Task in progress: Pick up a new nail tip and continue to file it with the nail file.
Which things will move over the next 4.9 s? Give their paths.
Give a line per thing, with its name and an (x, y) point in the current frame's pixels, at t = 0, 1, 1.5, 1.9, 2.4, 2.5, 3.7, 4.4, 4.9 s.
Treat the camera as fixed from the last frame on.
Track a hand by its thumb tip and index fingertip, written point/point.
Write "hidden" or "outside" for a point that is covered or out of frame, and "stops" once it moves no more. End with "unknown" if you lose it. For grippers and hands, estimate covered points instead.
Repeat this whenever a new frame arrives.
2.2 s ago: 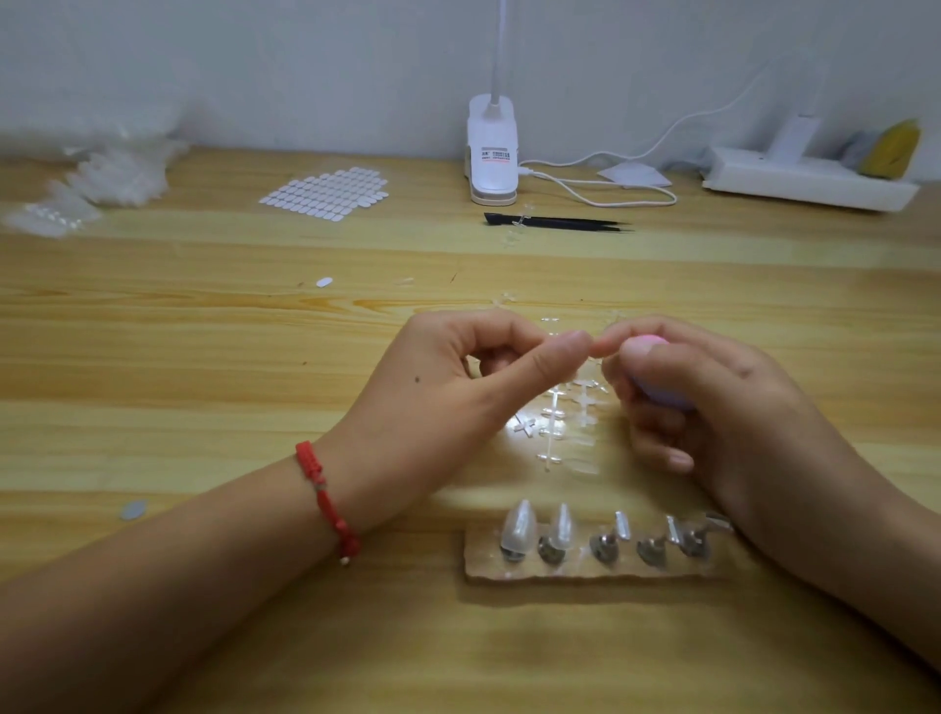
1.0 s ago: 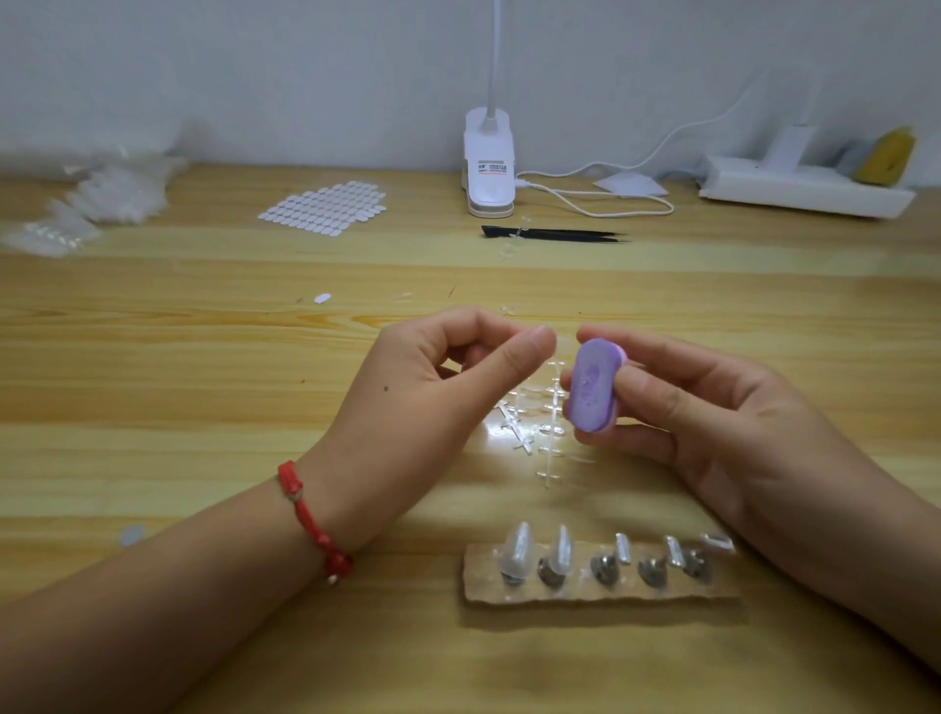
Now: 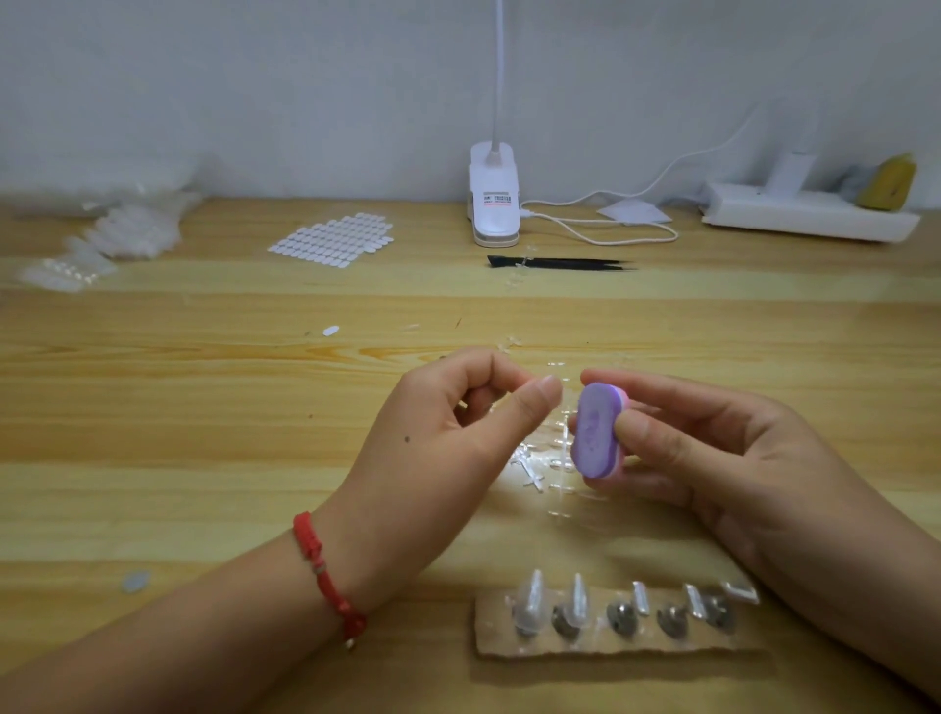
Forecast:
purple and pink oval nail file: (598, 430) (609, 406) (600, 422) (610, 413) (600, 437) (605, 426) stops
clear nail tip: (563, 386) (588, 412) (580, 412) (588, 428) (572, 406) (577, 420) (577, 414) (574, 412) (581, 422)
left hand: (572, 388)/(548, 419) (603, 400)/(578, 439) (595, 406)/(577, 431) (594, 409)/(586, 437) (589, 391)/(568, 420) (582, 408)/(571, 433) (582, 400)/(569, 424) (575, 401)/(566, 422) (582, 410)/(571, 436)
right hand: (641, 433)/(584, 374) (642, 404)/(590, 354) (639, 420)/(587, 363) (656, 416)/(601, 360) (636, 434)/(582, 377) (641, 426)/(589, 369) (640, 422)/(593, 366) stops

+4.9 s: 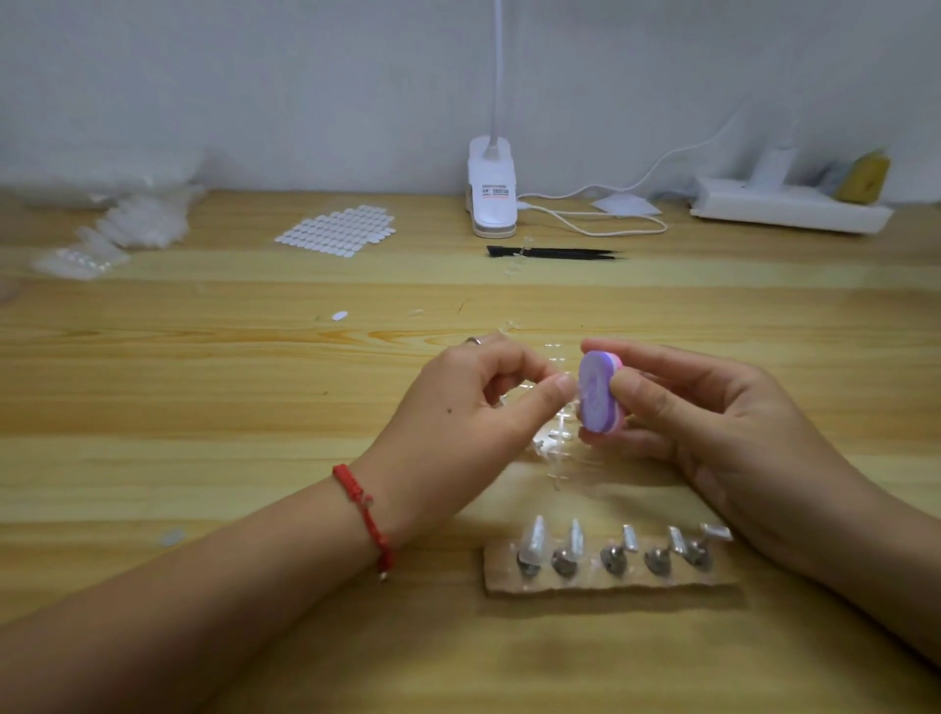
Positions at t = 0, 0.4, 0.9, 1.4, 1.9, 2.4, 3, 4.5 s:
purple and pink oval nail file: (598, 392) (593, 392) (602, 381) (602, 389) (600, 389) (606, 381) (602, 384) (588, 408)
clear nail tip: (578, 392) (570, 372) (581, 403) (581, 402) (557, 354) (587, 416) (583, 394) (560, 363)
left hand: (578, 381)/(569, 403) (579, 360)/(564, 384) (585, 385)/(576, 406) (592, 387)/(578, 406) (562, 352)/(559, 376) (592, 406)/(581, 425) (592, 382)/(584, 401) (566, 366)/(562, 391)
right hand: (626, 382)/(585, 338) (622, 388)/(583, 341) (638, 385)/(597, 336) (619, 384)/(593, 342) (636, 387)/(594, 343) (644, 382)/(601, 334) (639, 387)/(593, 337) (599, 403)/(575, 356)

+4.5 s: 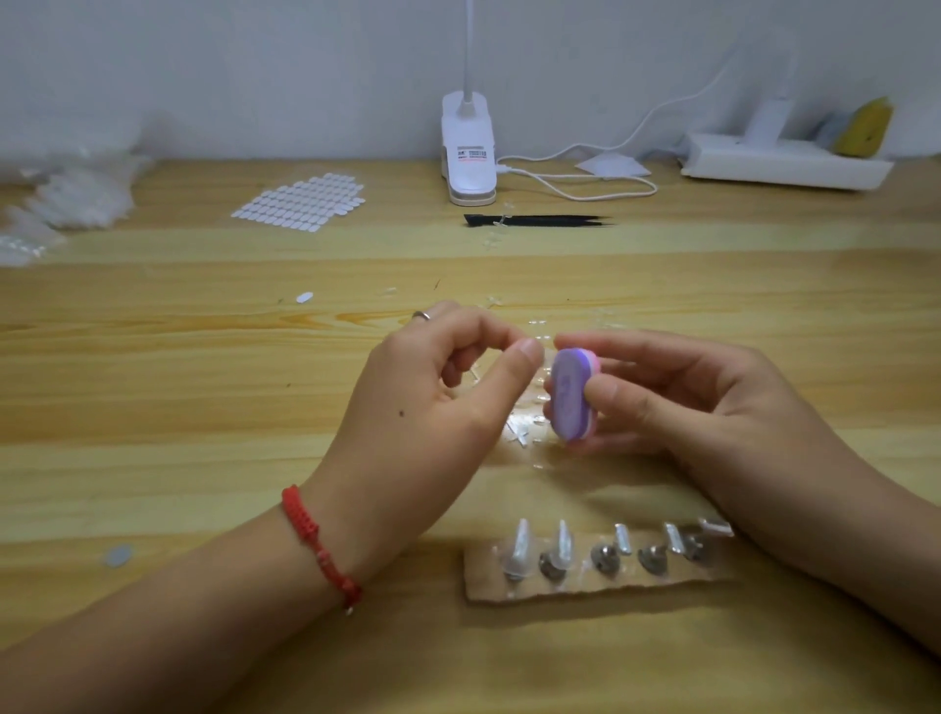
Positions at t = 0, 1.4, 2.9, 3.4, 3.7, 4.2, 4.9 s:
purple and pink oval nail file: (573, 395) (582, 378) (578, 388) (573, 395) (574, 395) (588, 370) (575, 398)
clear nail tip: (543, 346) (555, 368) (555, 368) (549, 352) (540, 352) (564, 391) (548, 367)
left hand: (549, 349)/(545, 376) (557, 358)/(549, 379) (559, 358)/(545, 384) (552, 352)/(544, 379) (547, 349)/(537, 379) (572, 379)/(557, 410) (555, 365)/(544, 398)
right hand: (586, 390)/(559, 337) (601, 385)/(572, 324) (597, 394)/(568, 332) (609, 392)/(560, 336) (611, 393)/(563, 336) (630, 368)/(577, 318) (590, 385)/(560, 336)

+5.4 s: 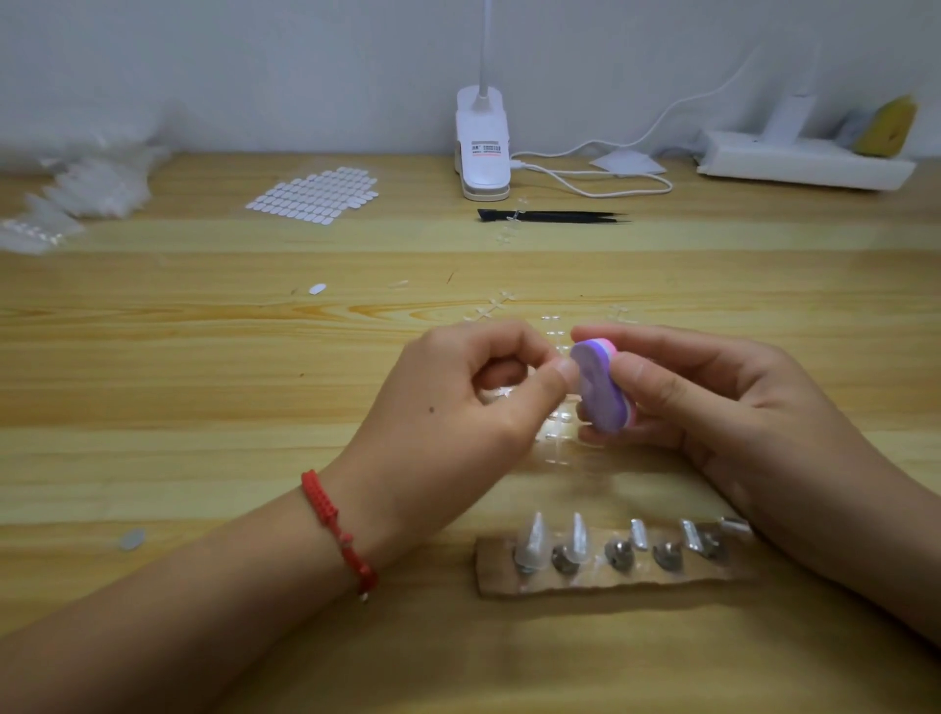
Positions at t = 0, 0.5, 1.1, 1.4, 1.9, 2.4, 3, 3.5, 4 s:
purple and pink oval nail file: (600, 386) (590, 381) (612, 336) (610, 347) (689, 357) (713, 372) (715, 375) (741, 356) (731, 365)
clear nail tip: (578, 368) (555, 324) (552, 326) (569, 349) (582, 350) (610, 353) (617, 366) (620, 496) (635, 527)
left hand: (586, 366)/(572, 402) (565, 328)/(558, 365) (562, 328)/(550, 370) (575, 339)/(564, 379) (589, 350)/(583, 373) (616, 362)/(621, 360) (624, 362)/(600, 325) (663, 534)/(624, 488) (676, 573)/(645, 522)
right hand: (620, 372)/(577, 330) (628, 378)/(591, 336) (660, 342)/(631, 318) (661, 350)/(632, 322) (699, 343)/(644, 326) (606, 382)/(607, 370) (616, 364)/(598, 380) (659, 330)/(593, 328) (656, 339)/(588, 341)

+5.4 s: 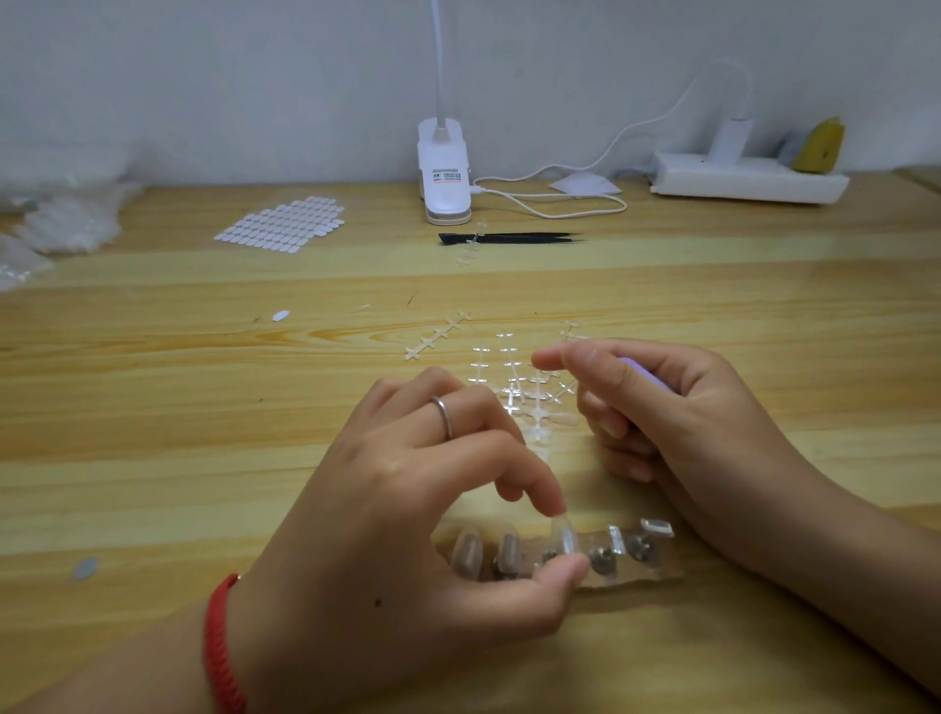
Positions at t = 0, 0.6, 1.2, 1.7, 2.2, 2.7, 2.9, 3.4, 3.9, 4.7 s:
purple and pink oval nail file: (647, 374) (643, 375) (696, 321) (671, 354) (670, 358) (653, 377) (669, 343) (675, 364) (653, 364) (649, 373)
clear plastic strip of nail tips: (540, 414) (540, 414) (540, 414) (539, 440) (524, 378) (565, 293) (563, 303) (554, 358) (546, 314) (564, 326)
left hand: (594, 562)/(561, 516) (592, 564)/(559, 519) (615, 516)/(551, 412) (553, 508)/(555, 410) (533, 350)/(523, 353) (547, 340)/(533, 342) (600, 400)/(568, 387) (542, 393)/(527, 396) (540, 334)/(535, 326) (549, 371)/(564, 397)
right hand: (575, 354)/(523, 364) (562, 353)/(522, 362) (637, 307)/(607, 310) (588, 342)/(586, 347) (585, 344)/(585, 349) (608, 318)/(557, 321) (596, 329)/(568, 348) (591, 308)/(571, 303) (561, 380)/(563, 399) (561, 367)/(567, 406)

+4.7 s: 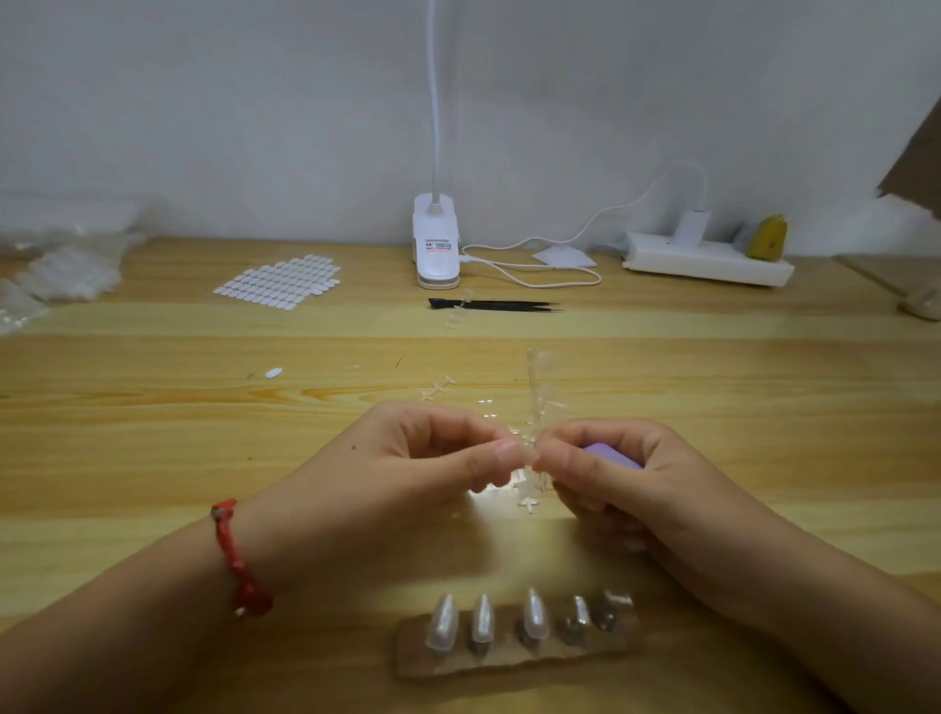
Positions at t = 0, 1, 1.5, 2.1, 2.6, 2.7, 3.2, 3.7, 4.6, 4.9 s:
purple and pink oval nail file: (612, 458) (527, 456) (532, 442) (525, 460) (528, 452) (522, 458) (520, 463) (517, 463) (528, 447) (519, 466)
clear plastic strip of nail tips: (538, 412) (494, 513) stops
clear nail tip: (520, 453) (512, 442) (523, 446) (509, 429) (510, 436) (510, 437) (509, 436) (507, 430) (509, 433) (503, 426)
left hand: (524, 452)/(537, 475) (511, 438)/(521, 459) (536, 440)/(530, 466) (514, 428)/(512, 450) (513, 435)/(513, 458) (513, 439)/(512, 459) (511, 432)/(512, 453) stops
right hand: (535, 450)/(540, 483) (543, 458)/(503, 404) (549, 456)/(521, 410) (540, 462)/(510, 417) stops

